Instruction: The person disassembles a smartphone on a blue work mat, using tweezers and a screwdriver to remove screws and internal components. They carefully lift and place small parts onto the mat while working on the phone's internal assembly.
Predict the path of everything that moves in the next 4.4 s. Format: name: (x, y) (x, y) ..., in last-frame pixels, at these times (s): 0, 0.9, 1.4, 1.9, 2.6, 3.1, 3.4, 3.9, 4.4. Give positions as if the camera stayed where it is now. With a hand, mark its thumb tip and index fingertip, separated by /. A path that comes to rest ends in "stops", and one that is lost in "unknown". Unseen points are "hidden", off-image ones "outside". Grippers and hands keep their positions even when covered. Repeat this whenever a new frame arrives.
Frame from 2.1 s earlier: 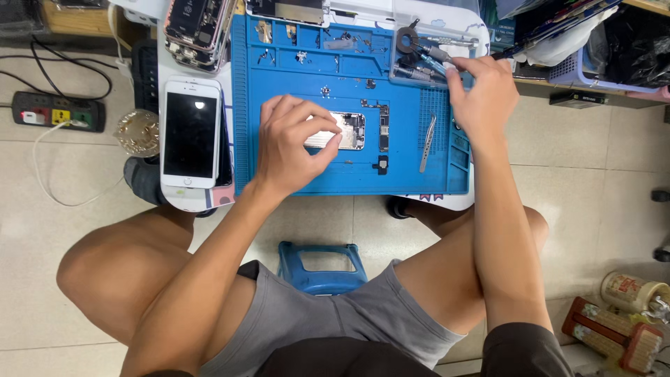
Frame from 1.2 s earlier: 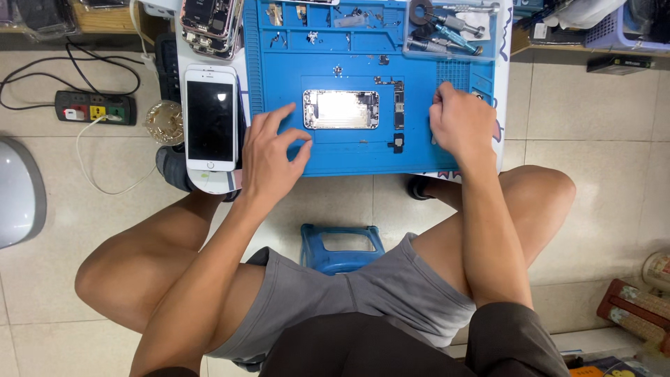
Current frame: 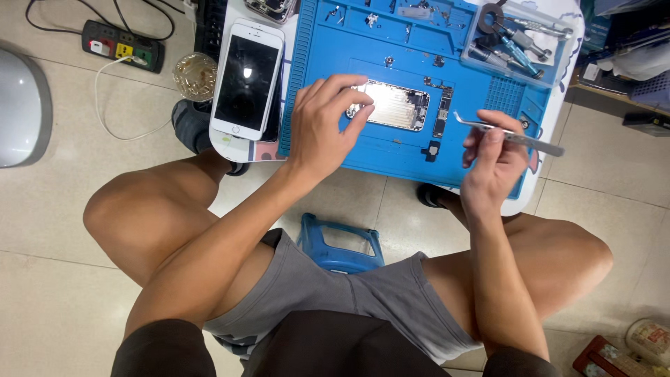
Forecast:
curved metal tweezers: (510, 135) (497, 133) (491, 136) (491, 139) (487, 138) (489, 138) (431, 157) (383, 159) (387, 156)
left hand: (368, 106)/(369, 106) (415, 126)/(422, 126) (412, 133)/(414, 134) (415, 139)/(419, 142) (415, 143)/(419, 146) (417, 151)/(425, 144) (354, 120)/(360, 96) (353, 126)/(366, 93) (353, 127)/(367, 91)
right hand: (500, 127)/(479, 115) (458, 135)/(453, 134) (448, 139)/(446, 138) (450, 140)/(446, 140) (445, 141)/(442, 143) (449, 143)/(444, 145) (402, 155)/(400, 150) (371, 153)/(369, 148) (376, 150)/(375, 146)

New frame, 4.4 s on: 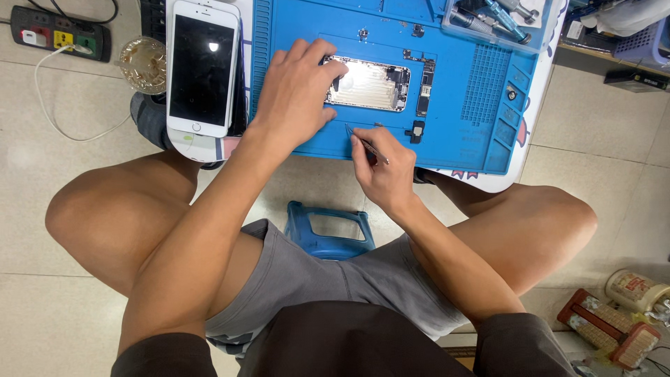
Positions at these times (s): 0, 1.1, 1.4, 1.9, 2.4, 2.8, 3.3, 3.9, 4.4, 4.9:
curved metal tweezers: (368, 147) (372, 143) (373, 144) (377, 145) (530, 96) (497, 104) (501, 85) stops
blue precision screwdriver: (502, 19) (502, 19) (502, 19) (502, 19) (502, 19) (502, 19) (502, 19) (519, 8) (465, 83) (434, 95)
left hand: (329, 113)/(341, 72) (330, 114)/(339, 75) (329, 114)/(340, 75) (330, 113)/(340, 75) (362, 104)/(367, 89) (389, 112)/(389, 102) (371, 101)/(400, 94) (377, 111)/(390, 88) (378, 111)/(391, 91) (382, 110)/(396, 91)
right hand: (356, 138)/(354, 134) (360, 137)/(358, 133) (359, 138)/(358, 133) (362, 136)/(360, 133) (497, 88)/(498, 80) (485, 108)/(471, 99) (522, 69)/(511, 59) (520, 13)/(530, 11) (461, 77)/(465, 78) (420, 93)/(427, 94)

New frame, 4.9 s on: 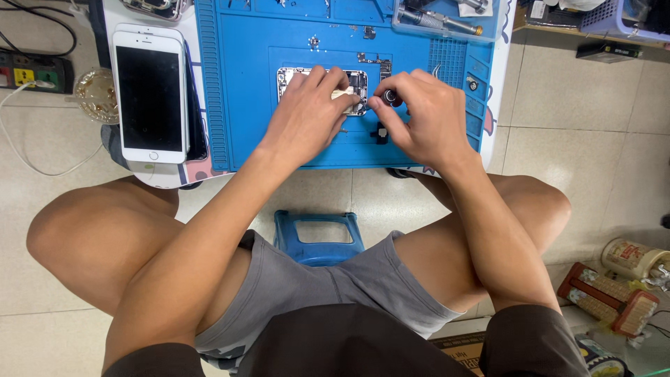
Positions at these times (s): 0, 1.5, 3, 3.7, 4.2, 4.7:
blue precision screwdriver: (387, 97) (369, 100) (364, 106) (371, 108) (375, 111) (381, 107)
left hand: (343, 115)/(355, 96) (344, 113)/(354, 99) (341, 114)/(346, 96) (342, 115)/(347, 100) (341, 117)/(346, 104) (334, 102)/(338, 102)
right hand: (373, 98)/(381, 98) (378, 101)/(371, 93) (370, 109)/(360, 104) (382, 112)/(368, 103) (364, 111)/(372, 94) (378, 114)/(371, 98)

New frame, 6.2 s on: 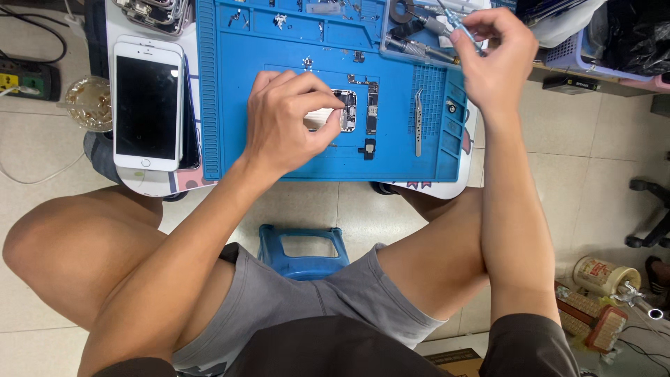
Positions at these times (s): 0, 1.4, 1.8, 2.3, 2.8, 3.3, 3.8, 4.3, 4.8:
curved metal tweezers: (418, 121) (420, 125) (427, 133) (448, 110) (423, 128) (413, 125) (404, 124) (383, 121) (365, 125)
blue precision screwdriver: (461, 29) (432, 42) stops
left hand: (335, 107)/(343, 109) (329, 117)/(331, 125) (328, 119)/(333, 128) (334, 120)/(337, 127) (341, 131)/(344, 139) (345, 132)/(349, 139) (345, 134)/(348, 143) (340, 136)/(343, 141) (333, 137)/(336, 142)
right hand: (456, 30)/(463, 25) (419, 129)/(426, 110) (429, 126)/(426, 125) (448, 103)/(447, 97) (416, 127)/(412, 128) (407, 125)/(406, 123) (403, 123)/(401, 122) (391, 113)/(390, 116) (380, 111)/(379, 116)

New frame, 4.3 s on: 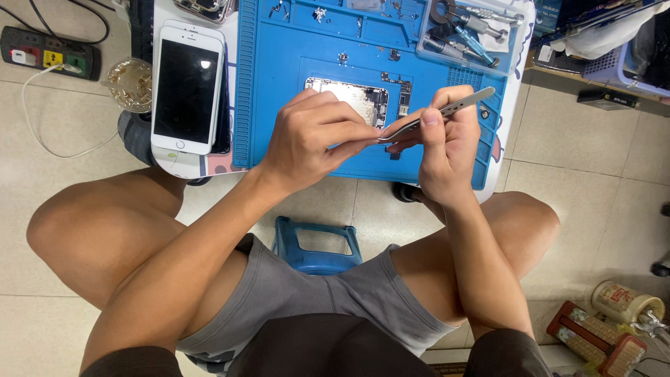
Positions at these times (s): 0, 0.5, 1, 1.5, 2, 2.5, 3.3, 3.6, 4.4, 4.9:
curved metal tweezers: (438, 113) (428, 113) (359, 125) (337, 134) (337, 134) (335, 134) (334, 132) (337, 134) (454, 107) (409, 112)
left hand: (375, 130)/(378, 136) (367, 131)/(371, 136) (303, 115)/(303, 85) (306, 115)/(305, 87) (307, 115)/(305, 87) (304, 114)/(304, 90) (303, 112)/(306, 88) (304, 114)/(306, 91) (332, 116)/(334, 98) (350, 124)/(345, 121)
right hand: (431, 110)/(429, 114) (421, 108)/(418, 113) (347, 128)/(354, 129) (329, 136)/(332, 134) (329, 137)/(331, 133) (329, 137)/(329, 134) (328, 135)/(330, 131) (329, 136)/(329, 133) (447, 102)/(450, 103) (393, 111)/(404, 111)

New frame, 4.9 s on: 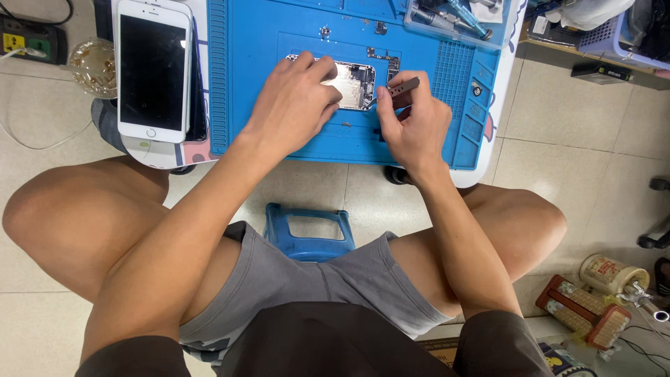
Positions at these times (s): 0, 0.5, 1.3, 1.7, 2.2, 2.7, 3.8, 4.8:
small metal phone component: (367, 92) (367, 92) (349, 87) (334, 84) (334, 81) hidden (356, 96) (357, 97)
left hand: (336, 105)/(330, 102) (335, 108)/(328, 102) (351, 97)/(347, 77) (334, 90)/(342, 75) (334, 91)/(342, 66) (330, 86)/(346, 88) (352, 96)/(353, 93) (353, 96)/(353, 95)
right hand: (381, 88)/(393, 88) (372, 85)/(384, 83) (380, 73)/(393, 76) (381, 80)/(383, 77) (376, 86)/(375, 88) (381, 84)/(377, 87) (388, 89)/(389, 88) (390, 89)/(389, 89)

